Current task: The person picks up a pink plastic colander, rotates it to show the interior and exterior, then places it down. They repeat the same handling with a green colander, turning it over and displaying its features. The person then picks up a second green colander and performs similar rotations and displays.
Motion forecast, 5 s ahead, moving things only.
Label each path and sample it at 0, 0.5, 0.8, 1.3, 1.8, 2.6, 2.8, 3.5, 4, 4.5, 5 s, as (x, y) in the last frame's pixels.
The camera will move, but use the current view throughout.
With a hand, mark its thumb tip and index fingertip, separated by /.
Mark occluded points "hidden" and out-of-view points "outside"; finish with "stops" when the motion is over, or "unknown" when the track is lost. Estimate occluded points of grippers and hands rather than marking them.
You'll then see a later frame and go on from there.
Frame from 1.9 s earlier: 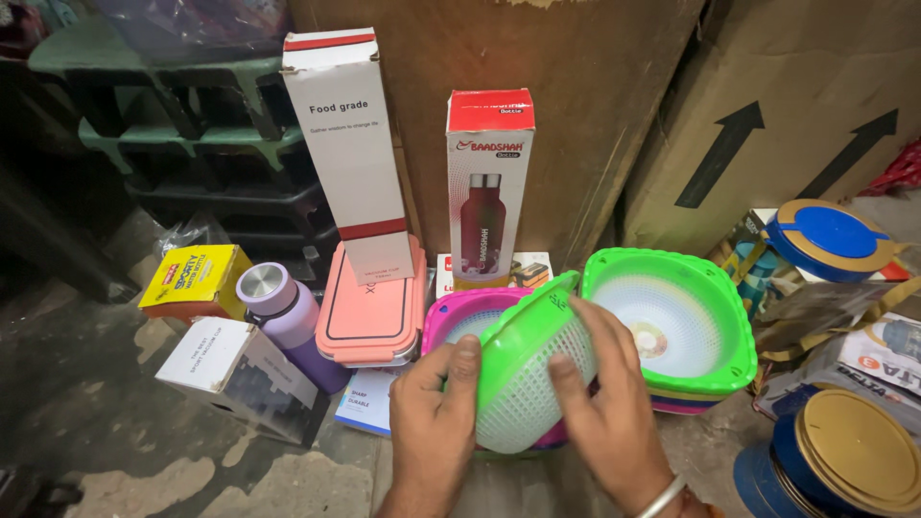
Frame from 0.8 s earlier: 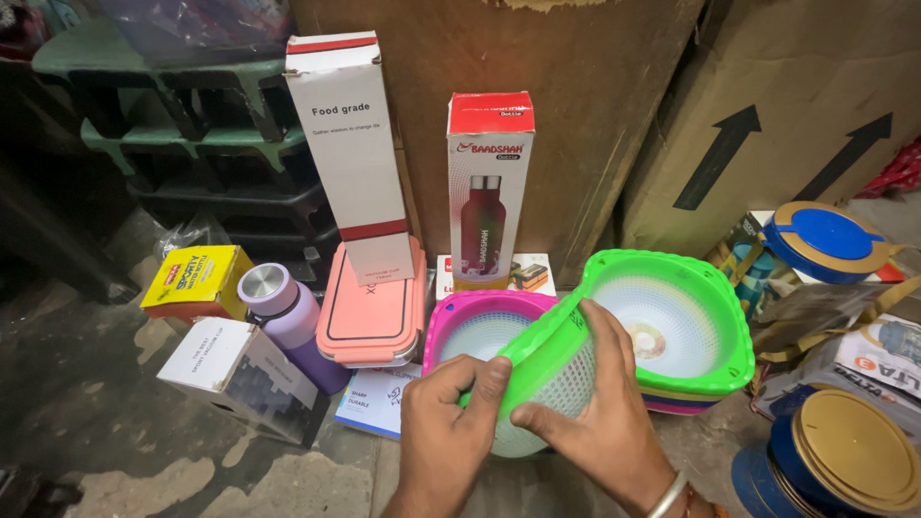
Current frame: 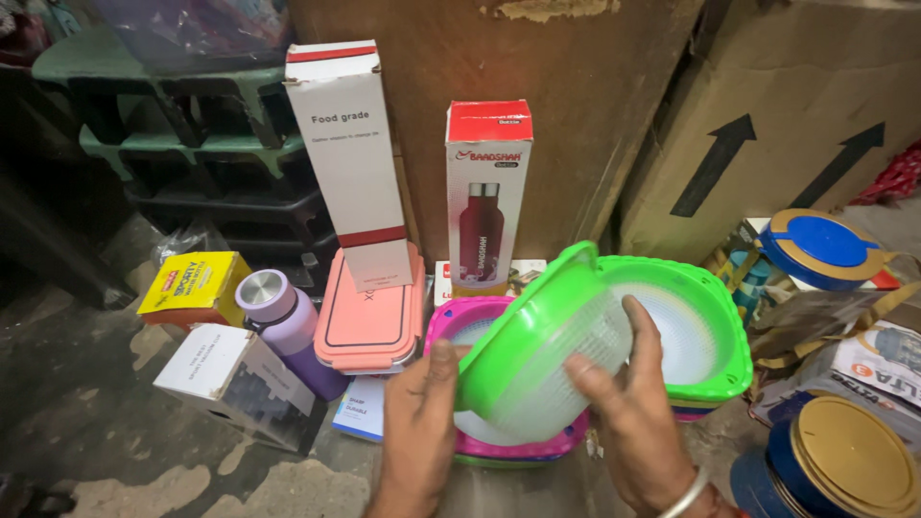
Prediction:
green-rimmed plastic colander: (544, 350) (522, 361) (517, 365) (520, 367) (523, 363) (519, 348) (518, 361) (521, 370) (537, 365) (517, 370) (526, 355)
left hand: (441, 343)/(490, 357) (442, 360)/(460, 419) (434, 355)/(448, 417) (453, 352)/(461, 413) (436, 351)/(456, 406) (399, 335)/(448, 389) (395, 339)/(449, 375) (422, 348)/(473, 401) (438, 355)/(499, 385) (409, 336)/(455, 387) (447, 349)/(480, 387)
right hand: (580, 361)/(614, 297) (514, 419)/(518, 342) (500, 435)/(510, 364) (508, 425)/(505, 366) (511, 424)/(577, 300) (579, 350)/(593, 316) (565, 380)/(600, 309) (488, 458)/(492, 385) (520, 421)/(609, 306) (585, 356)/(575, 324) (502, 442)/(483, 393)

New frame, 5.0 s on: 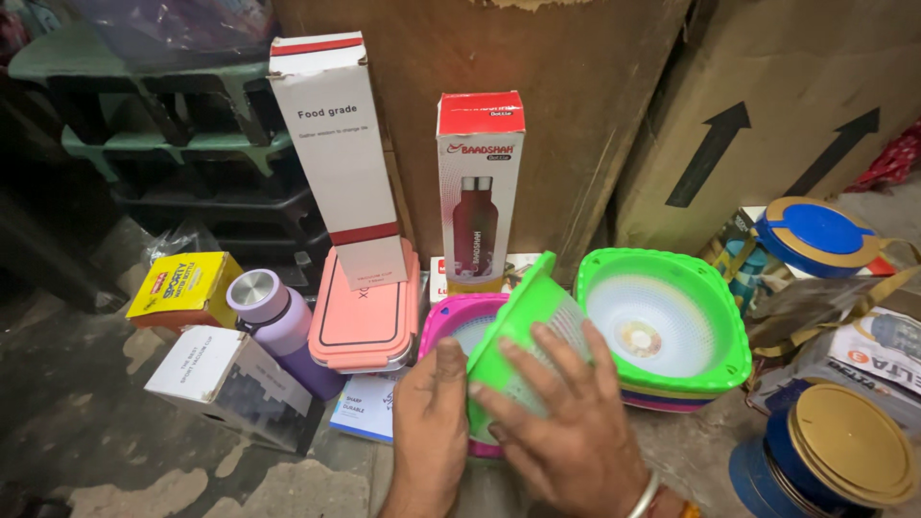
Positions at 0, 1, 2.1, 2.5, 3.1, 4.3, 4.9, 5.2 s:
green-rimmed plastic colander: (524, 350) (531, 357) (521, 370) (522, 371) (524, 362) (516, 372) (525, 376) (524, 373)
left hand: (444, 346)/(478, 383) (466, 327)/(492, 372) (445, 340)/(462, 399) (448, 338)/(467, 390) (424, 334)/(484, 367) (419, 333)/(466, 393) (432, 336)/(475, 396) (436, 336)/(478, 396)
right hand: (502, 437)/(481, 389) (498, 443)/(588, 306) (518, 405)/(551, 320) (509, 421)/(527, 343) (526, 421)/(595, 303) (501, 437)/(499, 363) (539, 391)/(569, 314) (503, 435)/(517, 355)

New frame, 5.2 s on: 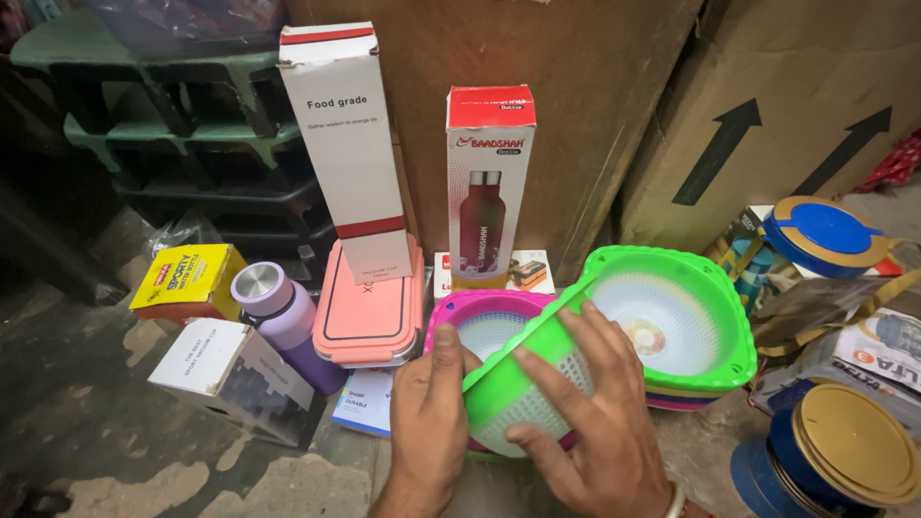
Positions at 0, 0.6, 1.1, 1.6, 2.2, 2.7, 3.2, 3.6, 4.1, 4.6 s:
green-rimmed plastic colander: (528, 370) (525, 371) (537, 377) (533, 368) (519, 353) (538, 354) (538, 358) (524, 366) (545, 370) (533, 357)
left hand: (440, 332)/(481, 392) (435, 330)/(476, 392) (445, 335)/(487, 397) (448, 334)/(485, 392) (417, 329)/(461, 370) (441, 331)/(502, 340) (452, 342)/(472, 402) (442, 338)/(472, 409) (457, 343)/(478, 415) (449, 347)/(474, 414)
right hand: (507, 431)/(522, 351) (495, 454)/(514, 362) (572, 367)/(599, 300) (527, 402)/(579, 306) (505, 457)/(578, 307) (566, 386)/(624, 297) (606, 334)/(611, 288) (519, 420)/(518, 355) (569, 364)/(587, 289) (530, 413)/(579, 317)

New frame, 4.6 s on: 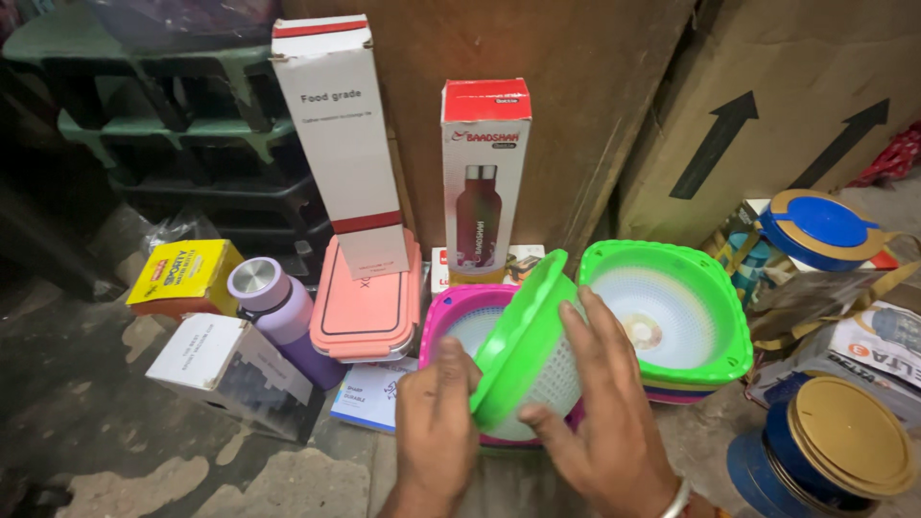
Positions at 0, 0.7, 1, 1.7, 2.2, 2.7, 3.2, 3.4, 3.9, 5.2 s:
green-rimmed plastic colander: (530, 351) (534, 343) (529, 358) (513, 299) (475, 298) (495, 315) (531, 312) (485, 319) (541, 306) (524, 309)
left hand: (446, 341)/(471, 407) (467, 342)/(432, 302) (422, 325)/(414, 299) (450, 342)/(444, 312) (409, 321)/(416, 293) (430, 318)/(433, 289) (490, 355)/(457, 313) (419, 318)/(432, 291) (506, 367)/(467, 315) (474, 347)/(461, 317)
right hand: (525, 406)/(575, 311) (614, 360)/(605, 299) (617, 355)/(608, 304) (502, 441)/(508, 356) (540, 408)/(521, 353) (561, 398)/(530, 354) (504, 451)/(491, 401) (544, 422)/(513, 378) (513, 441)/(501, 396) (501, 447)/(486, 396)

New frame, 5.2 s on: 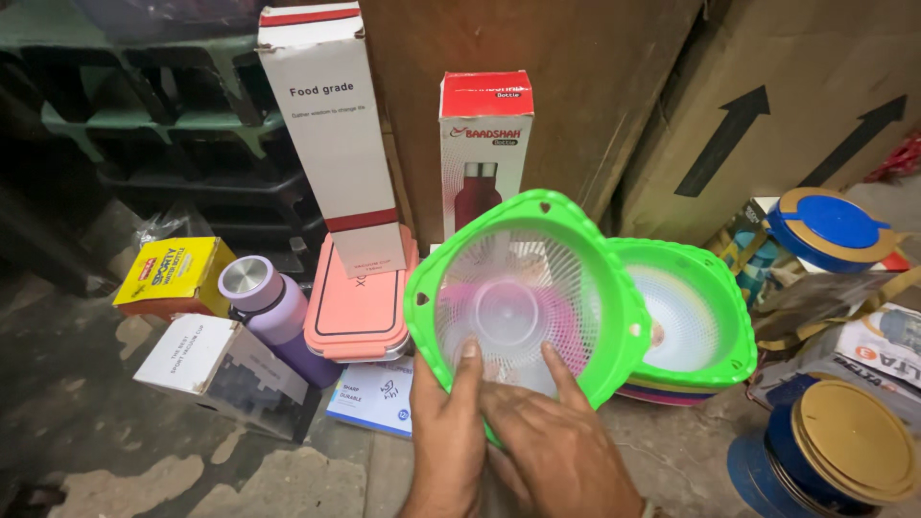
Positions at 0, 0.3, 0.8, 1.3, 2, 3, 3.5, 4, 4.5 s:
green-rimmed plastic colander: (524, 308) (502, 306) (512, 305) (535, 305) (517, 302) (498, 310) (517, 308) (537, 320) (488, 312)
left hand: (473, 347)/(460, 315) (442, 325)/(433, 292) (440, 337)/(442, 309) (495, 358)/(454, 300) (476, 355)/(451, 317) (434, 335)/(430, 302) (462, 344)/(436, 294) (498, 360)/(475, 323) (413, 317)/(421, 284)
right hand: (500, 448)/(485, 397) (565, 399)/(538, 363) (530, 432)/(506, 387) (526, 422)/(503, 385) (511, 439)/(491, 392) (551, 416)/(526, 376) (546, 409)/(517, 372) (503, 438)/(494, 400) (517, 430)/(499, 389)

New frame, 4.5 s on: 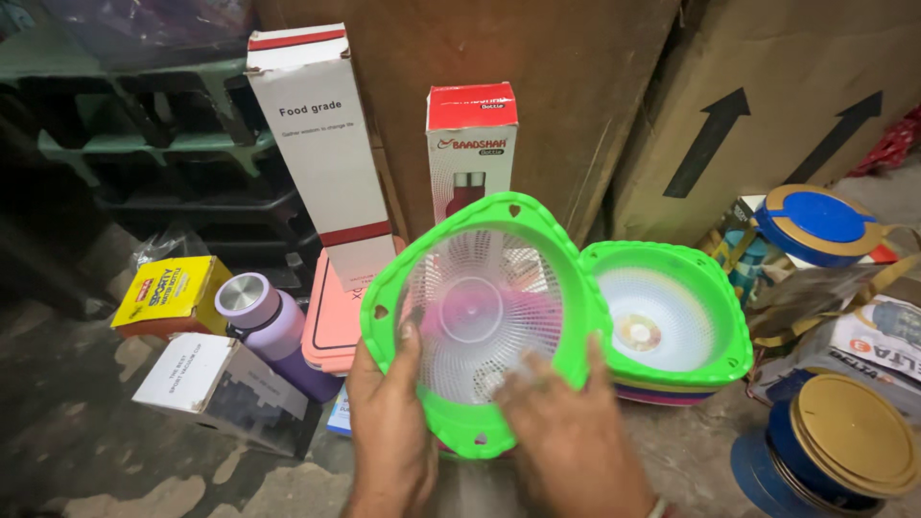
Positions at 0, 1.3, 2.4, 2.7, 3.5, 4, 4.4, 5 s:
green-rimmed plastic colander: (485, 319) (473, 316) (521, 363) (536, 353) (495, 369) (500, 352) (495, 368) (497, 372)
left hand: (410, 327)/(417, 294) (393, 334)/(398, 300) (454, 358)/(455, 332) (466, 369)/(459, 332) (421, 338)/(428, 324) (412, 337)/(412, 319) (430, 363)/(407, 334) (423, 346)/(418, 338)
right hand: (520, 438)/(500, 396) (558, 416)/(531, 377) (487, 491)/(462, 409) (503, 510)/(491, 369) (575, 361)/(599, 285) (569, 376)/(585, 300) (596, 375)/(594, 340) (643, 374)/(629, 361)

